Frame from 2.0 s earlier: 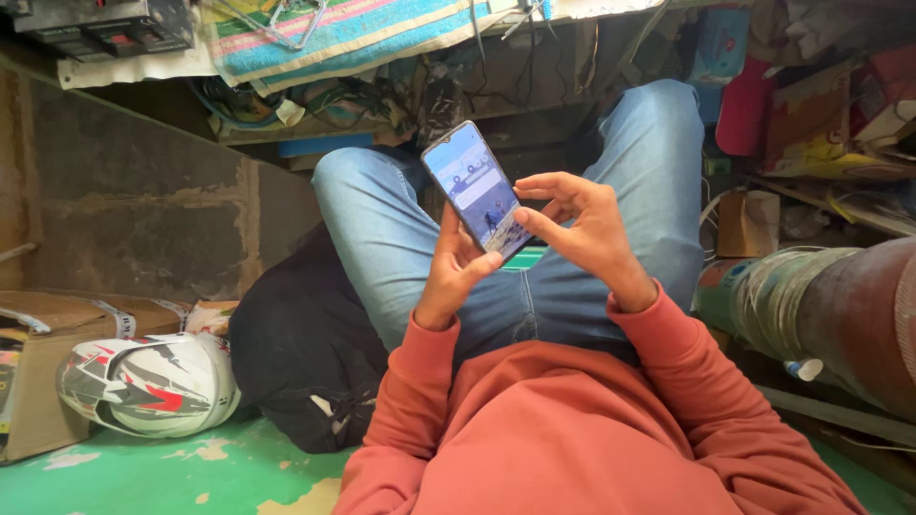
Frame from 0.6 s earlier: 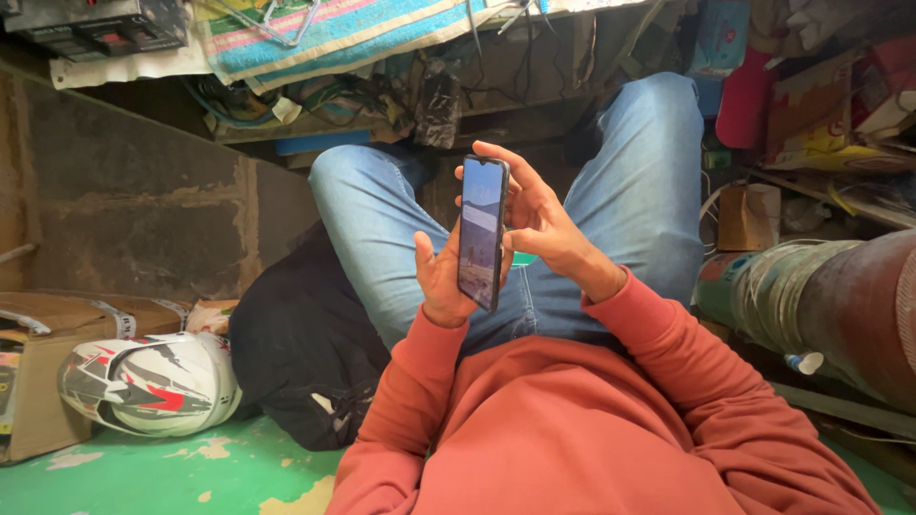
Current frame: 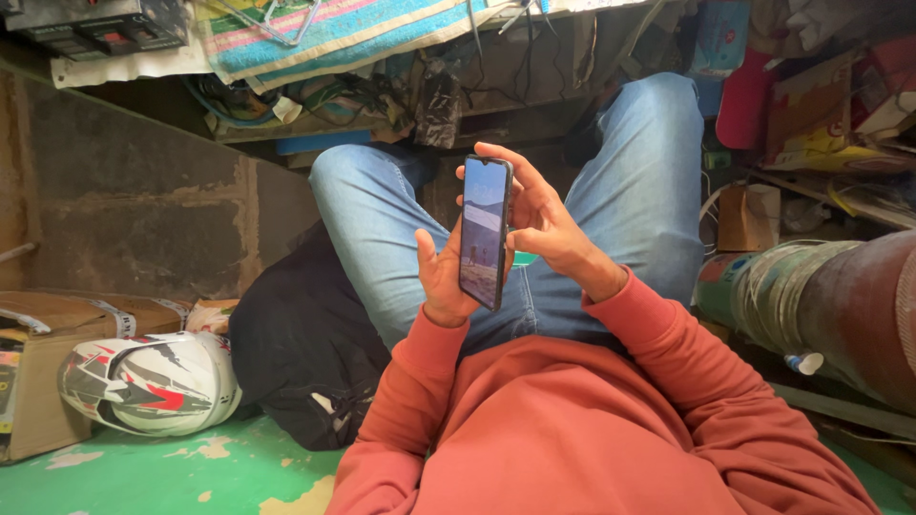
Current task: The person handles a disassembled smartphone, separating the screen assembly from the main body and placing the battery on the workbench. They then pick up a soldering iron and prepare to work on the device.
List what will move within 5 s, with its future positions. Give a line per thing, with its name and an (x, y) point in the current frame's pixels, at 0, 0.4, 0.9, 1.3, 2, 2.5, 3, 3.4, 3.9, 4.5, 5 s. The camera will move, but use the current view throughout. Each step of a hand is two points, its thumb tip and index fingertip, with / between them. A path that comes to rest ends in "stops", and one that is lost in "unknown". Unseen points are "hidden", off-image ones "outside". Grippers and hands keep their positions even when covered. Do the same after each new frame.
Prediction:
backless smartphone with copper patch: (485, 232) (487, 231) (489, 234) (482, 229) (521, 163) (518, 148) outside outside (412, 47) (391, 29) (391, 13)
left hand: (409, 235)/(486, 193) (411, 234)/(484, 195) (408, 236)/(486, 198) (445, 252)/(479, 198) (512, 235)/(492, 168) (456, 205)/(453, 177) (318, 5)/outside outside (355, 76)/(349, 56) (365, 75)/(325, 42) (368, 56)/(330, 25)
right hand: (506, 241)/(480, 147) (508, 242)/(481, 148) (508, 246)/(484, 152) (505, 235)/(489, 141) (511, 189)/(501, 134) (525, 169)/(519, 109) outside outside (479, 49)/(466, 33) (469, 66)/(458, 43) (590, 112)/(598, 121)

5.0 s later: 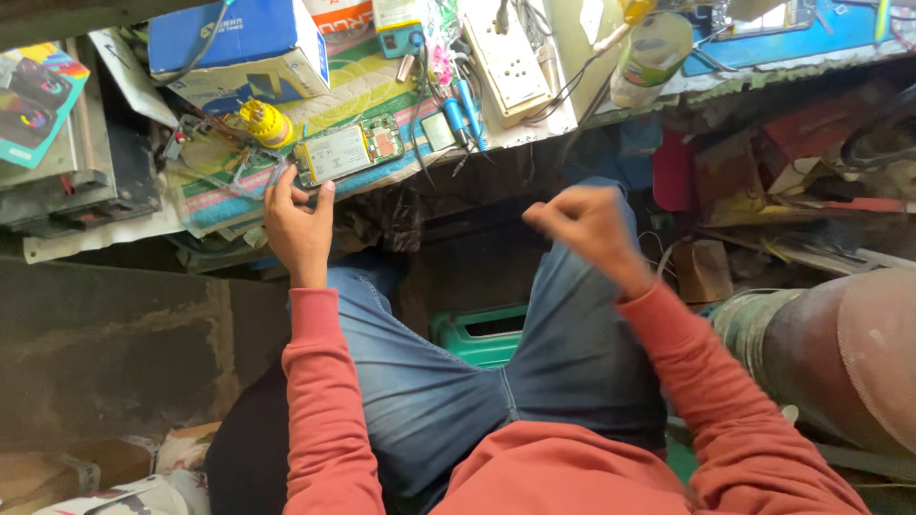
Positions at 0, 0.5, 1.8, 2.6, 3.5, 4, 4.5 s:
screenless phone chassis with battery: hidden hidden (696, 198) (374, 182) (367, 159) stops
left hand: (331, 184)/(293, 164) (336, 225)/(294, 202) (392, 253)/(371, 225) (341, 209)/(323, 195) (352, 202)/(299, 155) (350, 201)/(289, 160) (363, 195)/(354, 171)
right hand: (536, 212)/(545, 218) (757, 30)/(773, 2) (708, 191)/(700, 165) (417, 168)/(412, 173) (419, 161)/(420, 140) (421, 161)/(419, 143) (427, 157)/(421, 145)

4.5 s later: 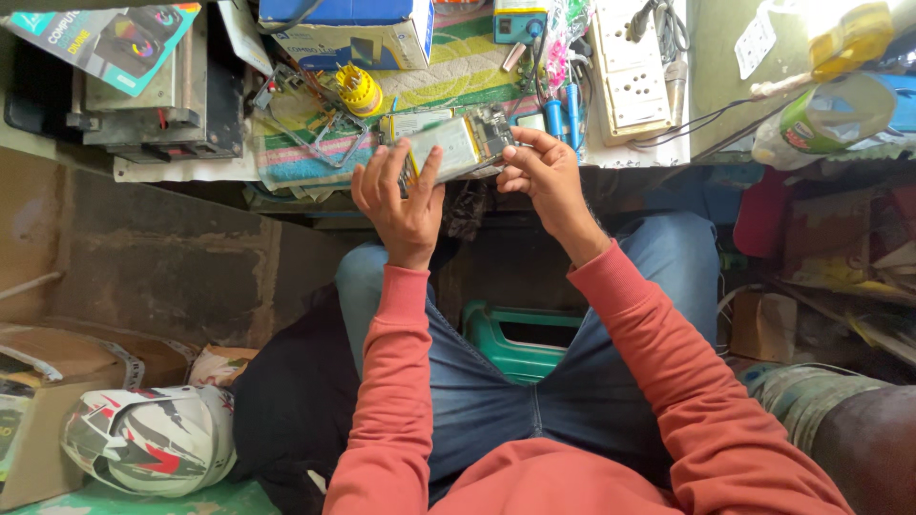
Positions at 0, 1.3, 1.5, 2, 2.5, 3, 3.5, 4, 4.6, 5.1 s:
screenless phone chassis with battery: (449, 147) (405, 155) (404, 156) (399, 158) (402, 158) (433, 159) (471, 150) (477, 141) stops
left hand: (438, 177)/(437, 153) (409, 171)/(370, 142) (406, 173)/(370, 144) (406, 173)/(366, 141) (408, 174)/(369, 145) (434, 179)/(431, 149) (437, 185)/(377, 143) (443, 192)/(444, 175) stops
right hand: (511, 149)/(506, 134) (500, 162)/(496, 143) (498, 165)/(494, 145) (488, 169)/(484, 146) (484, 171)/(478, 150) (445, 200)/(448, 135) (496, 140)/(486, 128) (500, 130)/(487, 109) (497, 135)/(488, 110) (495, 137)/(485, 113)

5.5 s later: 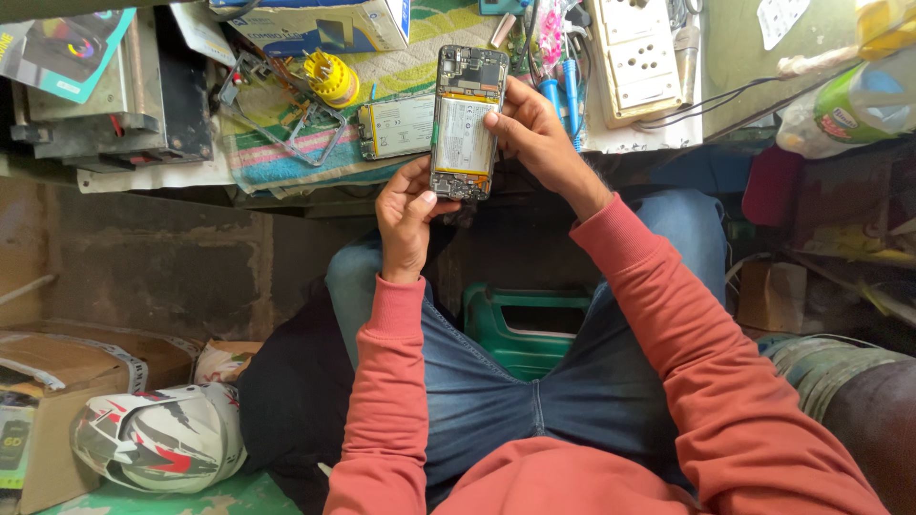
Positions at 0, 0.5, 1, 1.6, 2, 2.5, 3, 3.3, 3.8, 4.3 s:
screenless phone chassis with battery: (467, 123) (466, 122) (450, 127) (448, 127) (456, 127) (456, 128) (457, 128) (458, 129) (452, 141) (448, 152)
right hand: (487, 114)/(475, 89) (485, 116)/(474, 86) (472, 120)/(458, 82) (471, 122)/(457, 80) (477, 121)/(463, 92) (477, 121)/(462, 87) (475, 125)/(463, 89) (466, 144)/(462, 83) (463, 154)/(454, 104) (466, 162)/(452, 112)

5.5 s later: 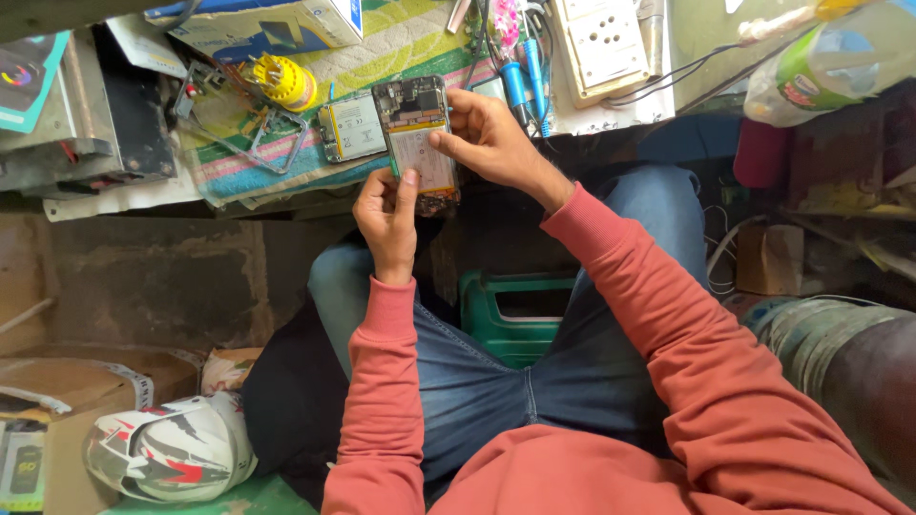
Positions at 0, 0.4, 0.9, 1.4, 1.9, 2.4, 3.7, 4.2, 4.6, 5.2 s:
screenless phone chassis with battery: (418, 145) (423, 134) (420, 139) (419, 141) (377, 145) (398, 126) (408, 113) stops
left hand: (411, 170)/(409, 177) (363, 174)/(369, 150) (398, 188)/(353, 155) (458, 178)/(412, 135) (379, 191)/(366, 137) (364, 160)/(413, 119) (377, 136)/(413, 97) (374, 130)/(422, 102) stops
right hand: (431, 140)/(415, 108) (438, 122)/(421, 93) (433, 130)/(416, 99) (433, 140)/(415, 105) (437, 138)/(416, 109) (430, 113)/(421, 75) (417, 82)/(405, 48) (414, 77)/(406, 53) (413, 73)/(404, 52) (421, 71)/(402, 52)

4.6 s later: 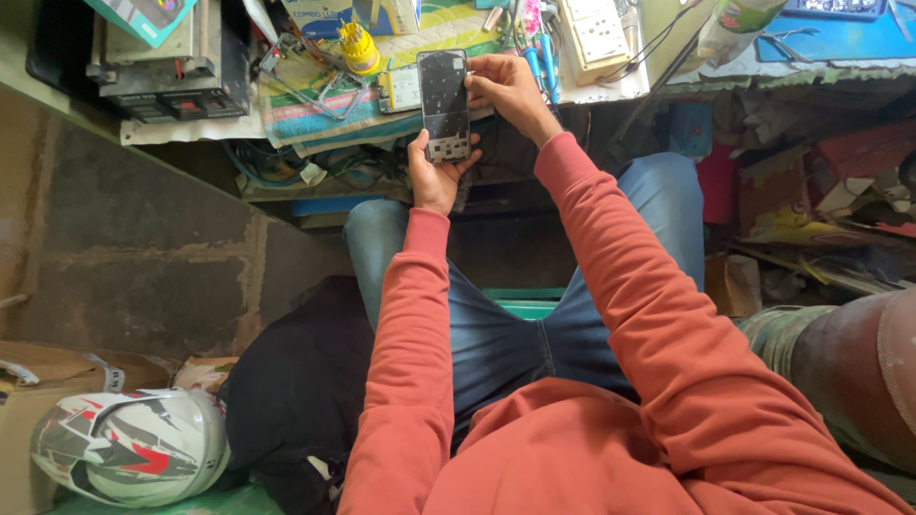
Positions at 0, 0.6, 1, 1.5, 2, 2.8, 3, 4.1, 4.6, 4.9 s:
screenless phone chassis with battery: (444, 106) (443, 106) (443, 107) (448, 110) (463, 115) stops
left hand: (419, 114)/(455, 101) (418, 115)/(451, 102) (414, 114)/(452, 102) (415, 115)/(457, 107) (429, 116)/(469, 114) stops
right hand: (453, 69)/(446, 56) (459, 68)/(445, 54) (455, 65)/(443, 57) (459, 58)/(446, 60) (475, 34)/(452, 53) (471, 35)/(455, 54) (471, 35)/(451, 51) (472, 64)/(456, 54) stops

